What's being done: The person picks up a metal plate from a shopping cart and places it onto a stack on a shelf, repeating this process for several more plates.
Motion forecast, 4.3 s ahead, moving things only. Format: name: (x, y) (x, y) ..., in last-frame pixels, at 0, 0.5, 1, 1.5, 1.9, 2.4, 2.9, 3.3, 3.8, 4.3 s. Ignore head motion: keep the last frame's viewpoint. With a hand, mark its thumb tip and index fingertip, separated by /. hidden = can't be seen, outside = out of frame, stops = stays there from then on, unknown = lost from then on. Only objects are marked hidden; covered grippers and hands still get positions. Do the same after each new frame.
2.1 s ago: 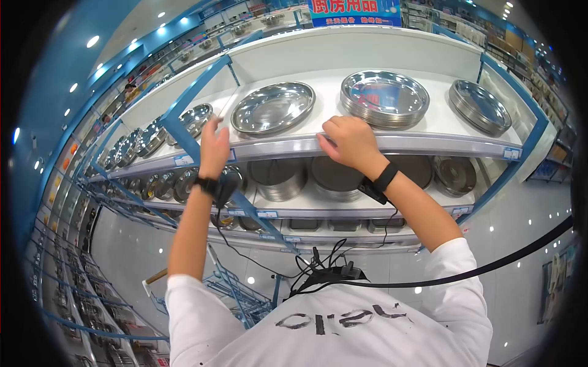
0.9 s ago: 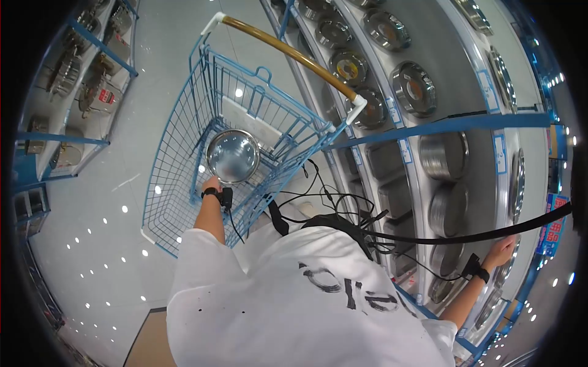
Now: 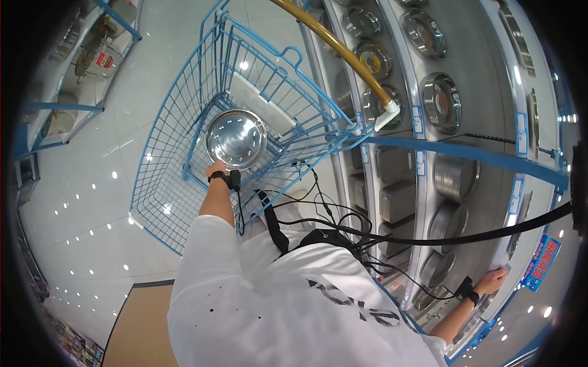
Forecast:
round steel plate: (236, 139) (224, 141) (433, 153) (526, 220) (520, 223) stops
left hand: (220, 160)/(217, 165) (205, 165)/(198, 159) (390, 216)/(374, 153) (541, 240)/(547, 224) (535, 213)/(539, 200) (504, 242)/(508, 237) (212, 132)/(215, 132) (219, 160)/(215, 163) (220, 153)/(216, 161) (219, 167)/(218, 166)
right hand: (505, 270)/(502, 267) (503, 270)/(509, 268) (506, 278)/(510, 276) (501, 279)/(508, 281) (501, 280)/(508, 283) (501, 278)/(508, 279) (503, 270)/(507, 270) stops

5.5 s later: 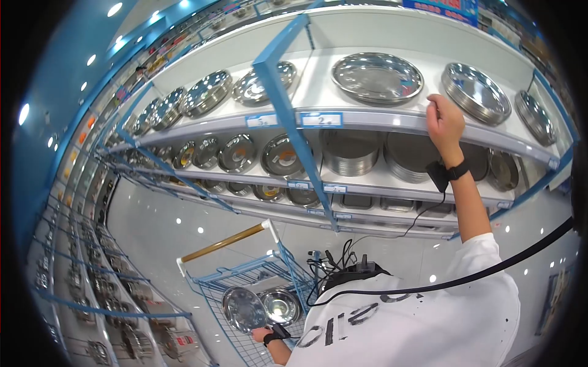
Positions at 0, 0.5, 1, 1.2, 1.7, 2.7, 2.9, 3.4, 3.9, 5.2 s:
round steel plate: (244, 309) (238, 243) (352, 59) (357, 68) (377, 76) (381, 73) stops
round steel plate with star pattern: (280, 306) (280, 306) (280, 306) (280, 306) (280, 306) (280, 306) (280, 306) (281, 307) (281, 307) (238, 314)
left hand: (267, 328)/(260, 330) (223, 267)/(221, 258) (328, 67)/(328, 60) (334, 62)/(332, 58) (355, 76)/(342, 70) (250, 320)/(252, 317) (268, 331)/(271, 329) (294, 323)/(290, 324) (297, 326)/(292, 325) (237, 339)/(240, 336)
right hand: (434, 104)/(431, 99) (439, 109)/(437, 103) (439, 112)/(441, 101) (438, 111)/(441, 101) (437, 109)/(438, 99) (435, 101)/(431, 91) (432, 92)/(432, 84) (437, 83)/(443, 76) (428, 91)/(431, 84) (431, 91)/(432, 84)

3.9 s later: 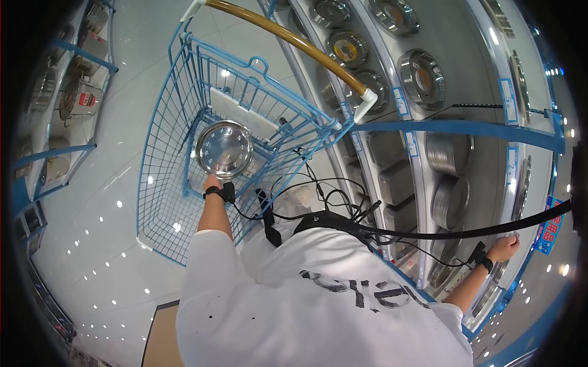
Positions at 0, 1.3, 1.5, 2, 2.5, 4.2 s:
round steel plate with star pattern: (224, 150) (223, 154) (279, 156) (533, 188) (532, 181) (522, 191)
left hand: (221, 183)/(216, 178) (181, 188)/(188, 184) (201, 191)/(212, 181) (548, 180)/(542, 179) (542, 165)/(539, 166) (209, 171)/(206, 169)
right hand: (515, 237)/(516, 234) (513, 236)/(515, 233) (513, 233)/(514, 230) (515, 242)/(514, 242) (512, 244)/(510, 246) (513, 235)/(514, 234)

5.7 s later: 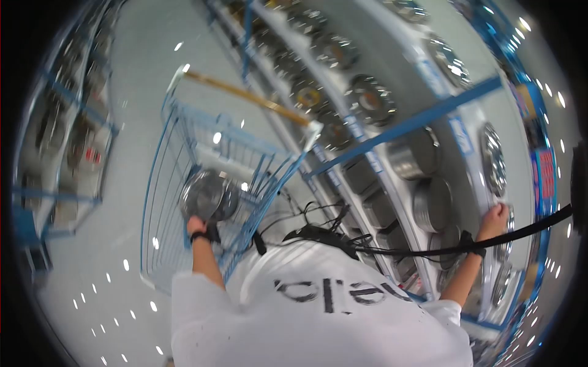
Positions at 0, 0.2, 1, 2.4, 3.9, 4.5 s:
round steel plate: (204, 195) (192, 182) (471, 135) (492, 160) stops
left hand: (207, 221)/(198, 221) (181, 208)/(181, 207) (465, 116)/(466, 114) (475, 159)/(479, 148) (217, 222)/(214, 220) (217, 224)/(216, 220)
right hand: (500, 205)/(501, 201) (500, 207)/(499, 204) (502, 214)/(510, 211) (501, 214)/(507, 208) stops

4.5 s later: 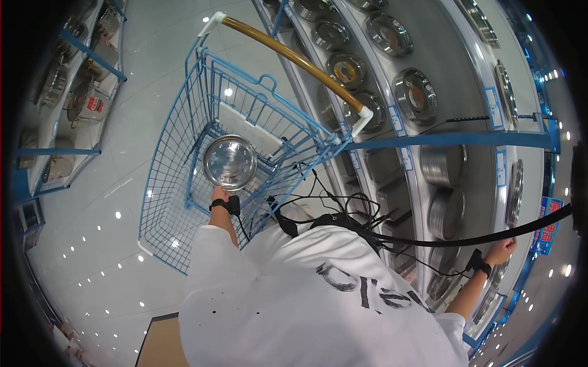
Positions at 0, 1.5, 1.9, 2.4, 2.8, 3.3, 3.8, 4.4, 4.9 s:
round steel plate: (230, 162) (412, 159) (533, 201) (516, 198) (516, 193) stops
round steel plate: hidden (242, 163) (242, 163) (242, 163) (242, 163) (242, 163) (242, 163) (229, 162) (228, 161)
left hand: (226, 189)/(225, 185) (392, 162)/(390, 161) (539, 187)/(535, 187) (524, 162)/(524, 151) (524, 181)/(521, 168) (320, 124)/(322, 120) (209, 179)/(213, 180) (227, 184)/(224, 181) (221, 177)/(225, 179)

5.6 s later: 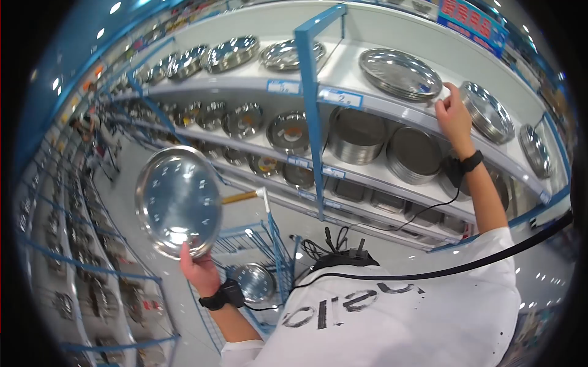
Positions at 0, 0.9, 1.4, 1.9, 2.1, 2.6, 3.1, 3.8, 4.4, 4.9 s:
round steel plate: (179, 202) (409, 63) (397, 69) (404, 74) stops
left hand: (181, 246)/(184, 235) (394, 57)/(389, 63) (371, 64)/(349, 54) (382, 71)/(376, 65) (376, 88)/(372, 76) (210, 228)/(214, 222) (252, 296)/(249, 294) (270, 304)/(268, 304) (260, 299)/(265, 299) (254, 299)/(254, 301)
right hand: (443, 101)/(447, 87) (447, 106)/(453, 105) (446, 105)/(450, 98) (446, 105)/(450, 96) (446, 104)/(449, 93) stops

